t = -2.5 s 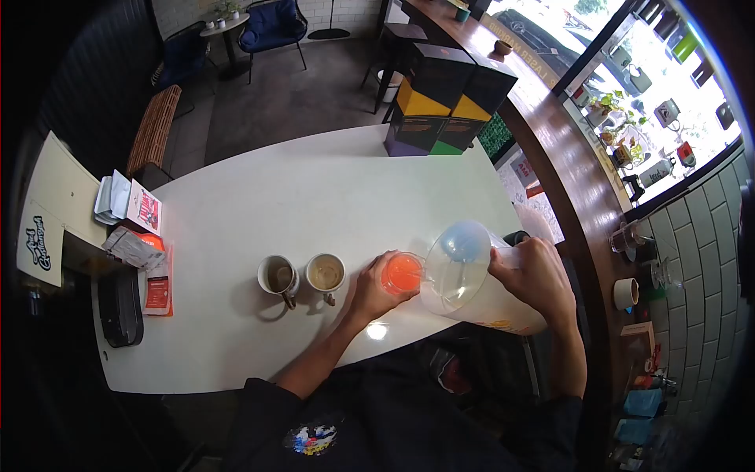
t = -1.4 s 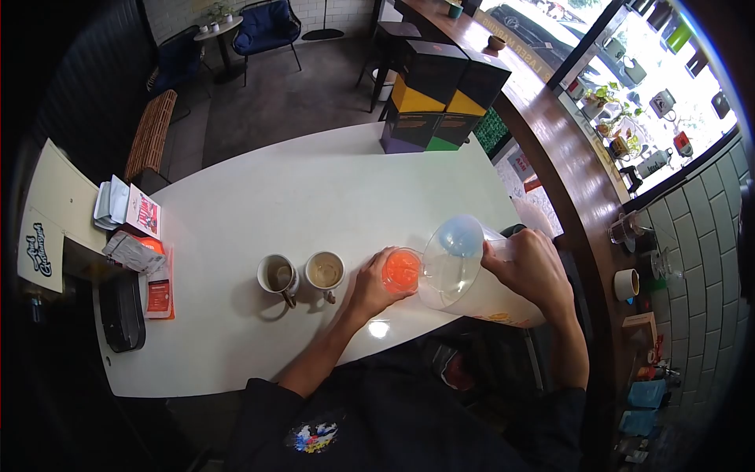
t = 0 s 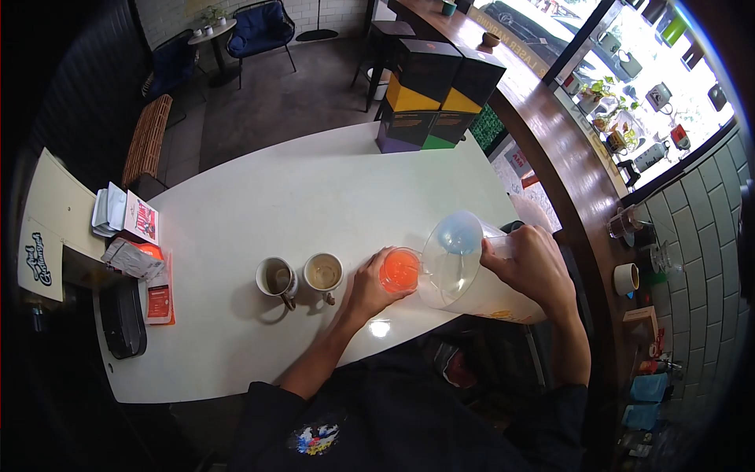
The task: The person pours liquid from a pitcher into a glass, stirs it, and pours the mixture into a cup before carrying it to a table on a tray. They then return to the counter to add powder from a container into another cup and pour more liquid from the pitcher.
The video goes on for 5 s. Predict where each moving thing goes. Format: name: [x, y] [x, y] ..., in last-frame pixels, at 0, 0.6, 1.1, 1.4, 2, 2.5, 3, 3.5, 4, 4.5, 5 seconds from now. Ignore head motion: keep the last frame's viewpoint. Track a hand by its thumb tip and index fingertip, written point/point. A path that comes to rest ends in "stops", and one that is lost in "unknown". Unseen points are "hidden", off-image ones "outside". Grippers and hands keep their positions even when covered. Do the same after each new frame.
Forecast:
large translucent plastic pitcher: [474, 273] [475, 272] [476, 272] [475, 272] [477, 269] [521, 248] [537, 153] [475, 154] stops
right hand: [484, 249]/[516, 257] [486, 249]/[517, 257] [486, 250]/[518, 256] [486, 249]/[519, 256] [491, 247]/[523, 255] [585, 215]/[593, 231] [608, 163]/[598, 187] [527, 167]/[516, 180] [532, 211]/[544, 198] [511, 260]/[527, 227] [509, 266]/[524, 228]

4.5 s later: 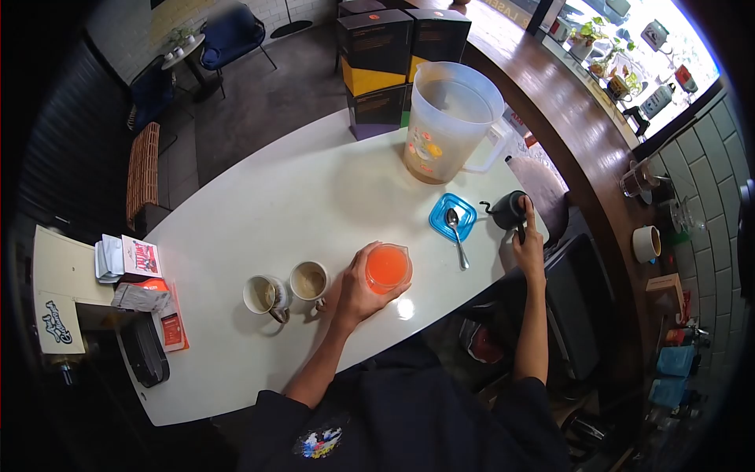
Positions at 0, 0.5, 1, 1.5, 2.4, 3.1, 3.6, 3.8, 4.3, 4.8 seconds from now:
small black gooseneck kettle: [510, 210] [494, 218] [455, 220] [459, 209] [453, 213] [445, 221] stops
right hand: [516, 235]/[529, 197] [510, 246]/[521, 202] [477, 255]/[462, 210] [488, 244]/[464, 203] [484, 241]/[455, 211] [482, 250]/[449, 218] [489, 242]/[458, 209] [485, 246]/[454, 211] stops

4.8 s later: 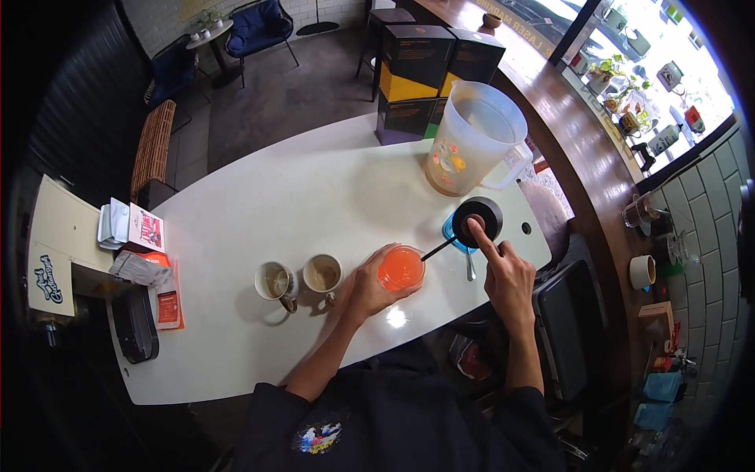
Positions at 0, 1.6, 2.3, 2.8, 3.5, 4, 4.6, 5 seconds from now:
small black gooseneck kettle: [478, 222] hidden [468, 230] [469, 231] [498, 238] [509, 235] stops

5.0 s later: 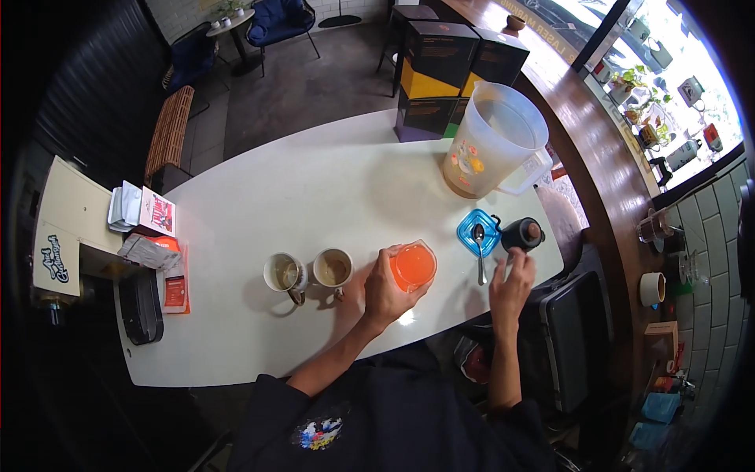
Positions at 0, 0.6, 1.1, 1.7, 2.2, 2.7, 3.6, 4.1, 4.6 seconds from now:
small glass jug of orange drink: [412, 267] [410, 268] [410, 267] [416, 263] [417, 263] [419, 266] [428, 281] [426, 284] [435, 280]
white ceramic mug: [333, 268] [333, 268] [333, 268] [339, 269] [366, 280] [378, 284] [382, 274] stops
left hand: [430, 279]/[400, 250] [364, 289]/[343, 253] [356, 278]/[330, 243] [356, 281]/[328, 244] [383, 294]/[357, 252] [392, 298]/[372, 257] [396, 290]/[375, 249] stops
right hand: [504, 261]/[518, 249] [412, 299]/[404, 297] [414, 292]/[406, 301] [434, 281]/[430, 296] [439, 274]/[435, 289] [445, 270]/[444, 288] [457, 280]/[460, 295] [449, 275]/[454, 289] [457, 270]/[464, 285]

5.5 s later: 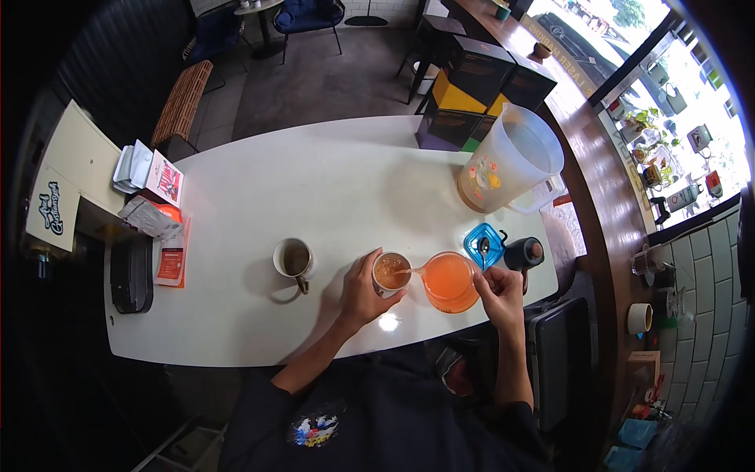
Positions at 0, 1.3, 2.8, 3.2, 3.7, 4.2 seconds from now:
small glass jug of orange drink: [451, 281] [445, 281] [431, 249] stops
white ceramic mug: hidden [392, 273] [371, 283] stops
right hand: [473, 270]/[484, 293] [467, 273]/[473, 287] [458, 249]/[456, 260] [457, 243]/[457, 258] [459, 246]/[460, 248] [425, 281]/[428, 269]

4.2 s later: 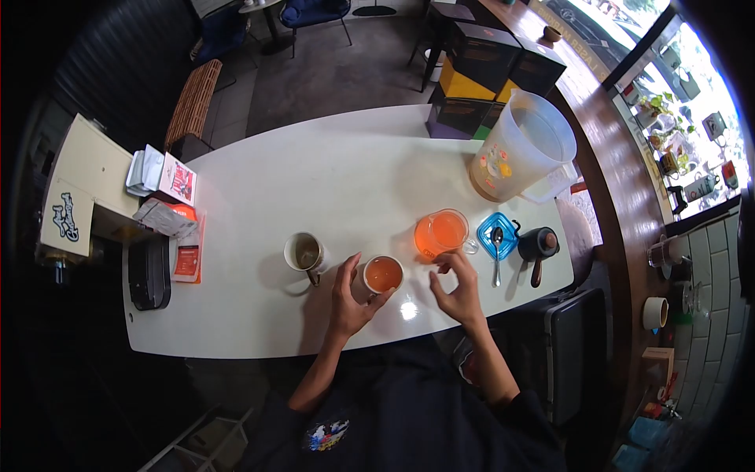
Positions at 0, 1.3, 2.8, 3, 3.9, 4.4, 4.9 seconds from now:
round dark serving tray: hidden outside outside outside [307, 393] [312, 380] [319, 377]
left hand: [390, 290]/[359, 254] [320, 410]/[320, 392] outside outside [295, 425]/[298, 404] [295, 424]/[300, 405] [306, 412]/[313, 398]
right hand: [435, 273]/[438, 261] [358, 335]/[324, 316] [297, 447]/[292, 447] [291, 412]/[284, 410] [381, 321]/[387, 312] [388, 291]/[375, 248] [382, 302]/[364, 263]

